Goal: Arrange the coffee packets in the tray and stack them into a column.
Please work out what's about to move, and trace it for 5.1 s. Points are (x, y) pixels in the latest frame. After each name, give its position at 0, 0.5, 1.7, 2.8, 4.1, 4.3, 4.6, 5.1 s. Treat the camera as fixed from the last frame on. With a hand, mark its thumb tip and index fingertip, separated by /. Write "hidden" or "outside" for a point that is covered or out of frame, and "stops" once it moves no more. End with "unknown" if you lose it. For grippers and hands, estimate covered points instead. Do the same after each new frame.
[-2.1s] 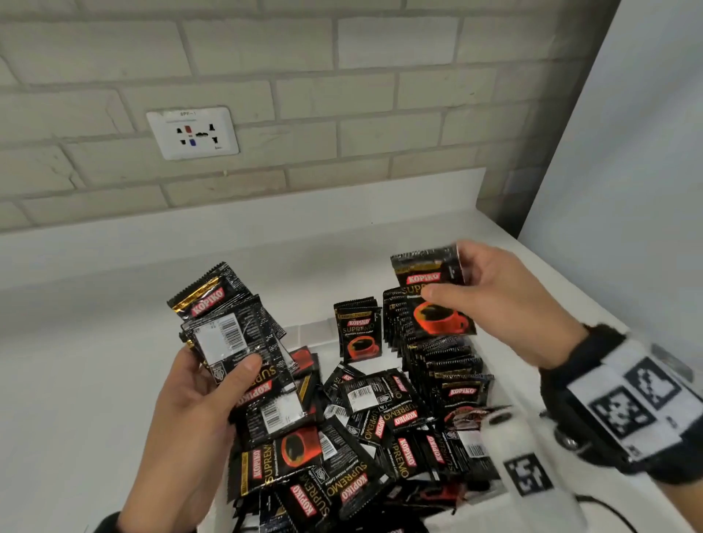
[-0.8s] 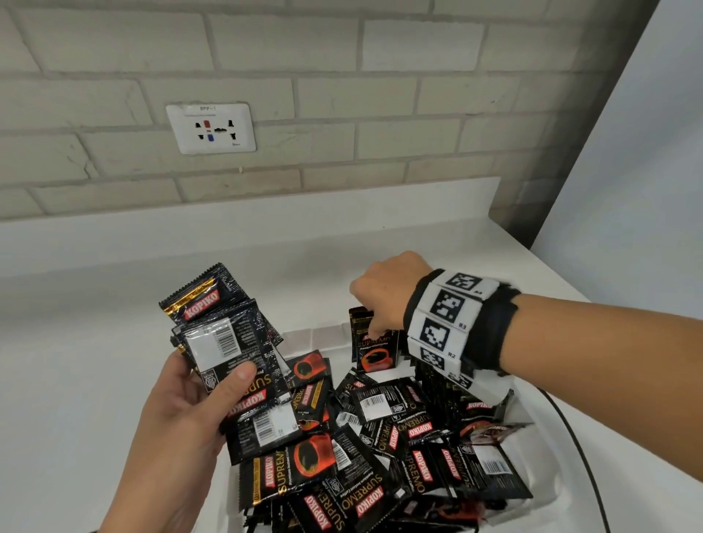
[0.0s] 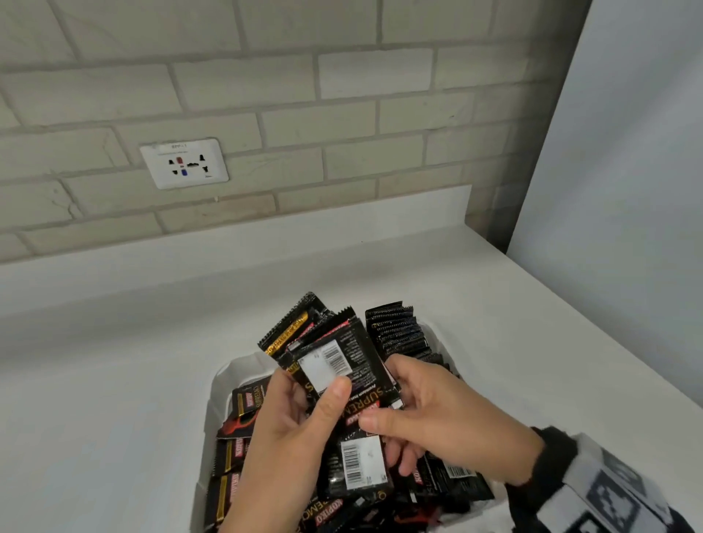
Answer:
bunch of black coffee packets: (330, 385) (331, 400) (330, 402) (172, 384) (238, 378) (266, 368) (313, 369) (314, 374)
black Kopiko coffee packet: (346, 374) (376, 405) (365, 392) (348, 291) (325, 365) hidden hidden hidden
black Kopiko coffee packet: hidden hidden hidden (197, 361) (284, 367) (329, 347) (362, 329) (338, 356)
black Kopiko coffee packet: hidden (322, 397) (320, 391) (130, 388) (221, 364) (250, 354) (303, 361) (297, 364)
left hand: (367, 416)/(342, 351) (363, 442)/(355, 378) (375, 405)/(357, 382) (188, 423)/(196, 360) (270, 385)/(263, 358) (290, 371)/(300, 357) (328, 369)/(331, 352) (323, 370)/(343, 351)
right hand: (349, 416)/(353, 385) (373, 404)/(363, 397) (366, 364)/(349, 399) (357, 286)/(347, 275) (283, 322)/(293, 311) (320, 339)/(335, 325) (346, 334)/(338, 294) (336, 284)/(325, 283)

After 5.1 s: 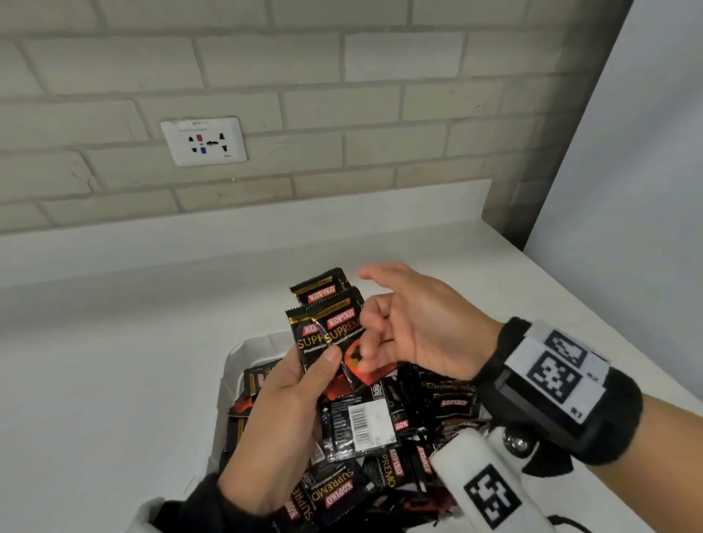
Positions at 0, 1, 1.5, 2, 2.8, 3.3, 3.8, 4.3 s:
bunch of black coffee packets: (332, 357) (305, 379) (232, 369) (217, 375) (295, 372) (295, 430) (235, 398) (237, 391)
black Kopiko coffee packet: (357, 341) (364, 365) (359, 321) (357, 348) hidden hidden hidden hidden
black Kopiko coffee packet: (315, 346) (318, 363) (245, 352) (232, 358) (332, 351) (338, 337) (364, 343) (361, 358)
left hand: (342, 353)/(361, 337) (333, 373)/(326, 343) (256, 366)/(248, 337) (239, 373)/(237, 342) (334, 357)/(320, 342) (332, 361)/(332, 347) (247, 354)/(242, 320) (249, 349)/(244, 318)
right hand: (359, 269)/(346, 267) (325, 352)/(316, 312) (350, 298)/(343, 285) (357, 331)/(353, 330) (325, 336)/(325, 309) (308, 320)/(304, 298) (341, 337)/(339, 324) (339, 344)/(353, 332)

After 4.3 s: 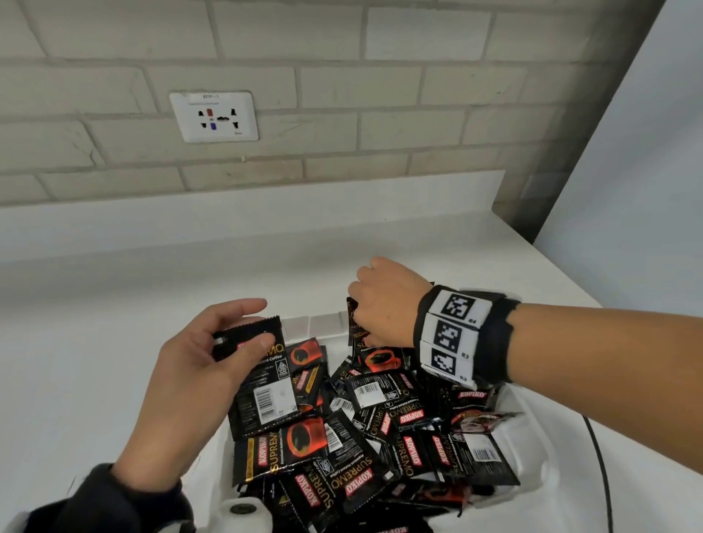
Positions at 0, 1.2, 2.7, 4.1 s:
bunch of black coffee packets: (259, 377) (276, 373) (396, 326) (363, 346)
left hand: (271, 334)/(268, 302) (287, 330)/(286, 298) (394, 307)/(404, 301) (368, 335)/(377, 295)
right hand: (355, 331)/(368, 320) (368, 307)/(375, 309) (452, 342)/(447, 300) (649, 466)/(557, 368)

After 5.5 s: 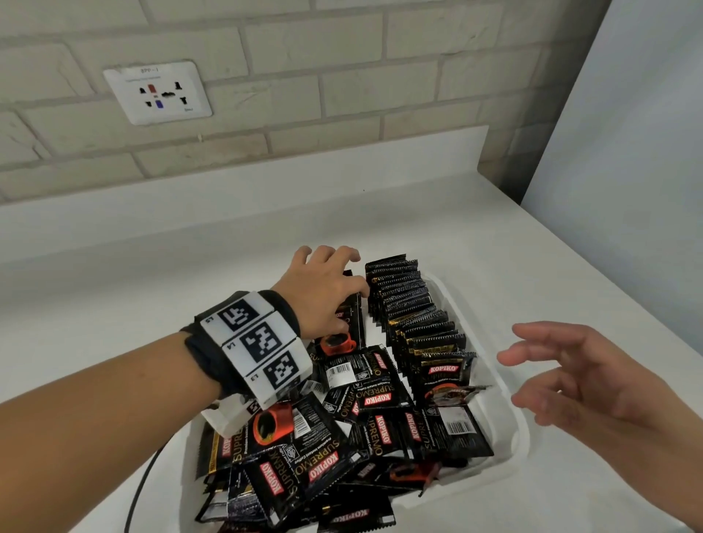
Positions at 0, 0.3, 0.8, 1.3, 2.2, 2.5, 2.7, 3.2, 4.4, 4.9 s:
bunch of black coffee packets: (338, 330) (349, 341) (349, 341) (349, 341) (349, 341) (349, 341) (349, 341) (349, 341) hidden hidden
bunch of black coffee packets: (360, 382) (360, 382) (360, 382) (360, 382) (384, 405) (391, 414) (392, 418) (386, 429) (319, 397) (314, 392)
black Kopiko coffee packet: hidden hidden hidden hidden hidden hidden hidden hidden (324, 361) (339, 353)
left hand: (360, 322)/(378, 282) (357, 298)/(370, 248) (351, 350)/(362, 276) (370, 351)/(375, 280) (380, 436)/(393, 351) (372, 415)/(390, 372) (376, 410)/(394, 377) (366, 416)/(400, 394) (324, 392)/(328, 353) (349, 382)/(348, 351)
right hand: (578, 461)/(507, 337) (498, 432)/(483, 414) (428, 402)/(440, 393) (426, 405)/(419, 409) (434, 413)/(418, 410) (435, 406)/(416, 401) (436, 406)/(417, 401) (431, 411)/(415, 406) (373, 386)/(348, 304) (338, 397)/(321, 346)

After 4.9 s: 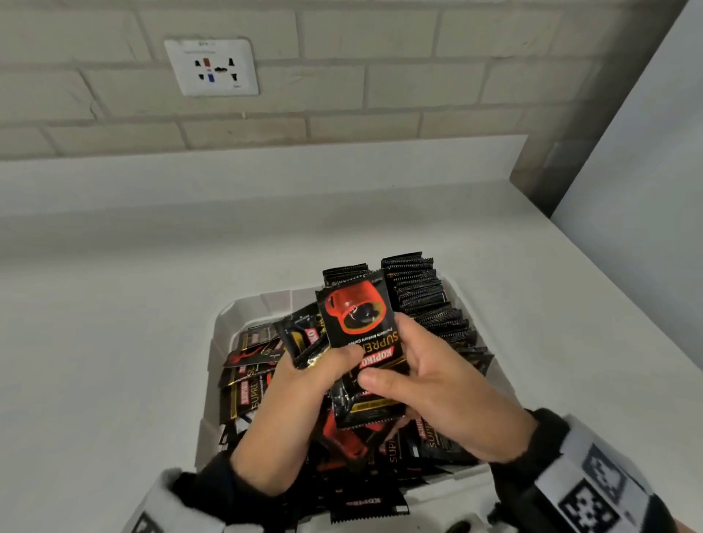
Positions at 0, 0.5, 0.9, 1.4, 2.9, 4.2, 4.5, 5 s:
bunch of black coffee packets: (335, 363) (344, 356) (344, 355) (316, 327) (154, 290) (184, 304) stops
black Kopiko coffee packet: (364, 330) (373, 323) (370, 320) (420, 295) (367, 285) (361, 336) stops
small stack of black coffee packets: hidden hidden hidden hidden (180, 315) (207, 323) (203, 325) (209, 325)
left hand: (371, 357)/(374, 327) (375, 355)/(383, 330) (374, 358)/(375, 323) (339, 341)/(332, 304) (163, 299)/(177, 273) (195, 321)/(214, 268) (186, 328)/(201, 282) (194, 324)/(208, 275)
right hand: (357, 372)/(346, 321) (367, 360)/(365, 294) (384, 340)/(398, 332) (405, 339)/(407, 293) (377, 274)/(341, 258) (367, 295)/(340, 297) (366, 291)/(348, 296) (358, 293)/(332, 308)

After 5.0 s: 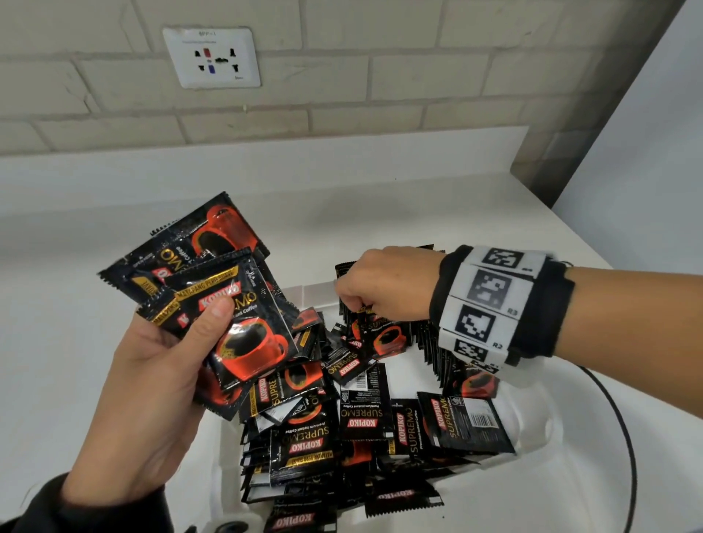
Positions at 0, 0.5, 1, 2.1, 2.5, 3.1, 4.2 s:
bunch of black coffee packets: (207, 302) (240, 308) (337, 283) (322, 276) (329, 272) (314, 309) (359, 315)
small stack of black coffee packets: (236, 322) (261, 328) (372, 321) (391, 338) (409, 331) (466, 315) (414, 360)
left hand: (225, 321)/(230, 271) (251, 309)/(260, 269) (372, 302)/(356, 268) (356, 281)/(349, 253) (361, 285)/(357, 250) (333, 316)/(326, 308) (417, 363)/(391, 314)
right hand: (374, 287)/(347, 303) (360, 272)/(350, 268) (363, 335)/(384, 287) (369, 341)/(375, 312) (392, 330)/(389, 302) (468, 317)/(441, 280) (409, 334)/(401, 273)

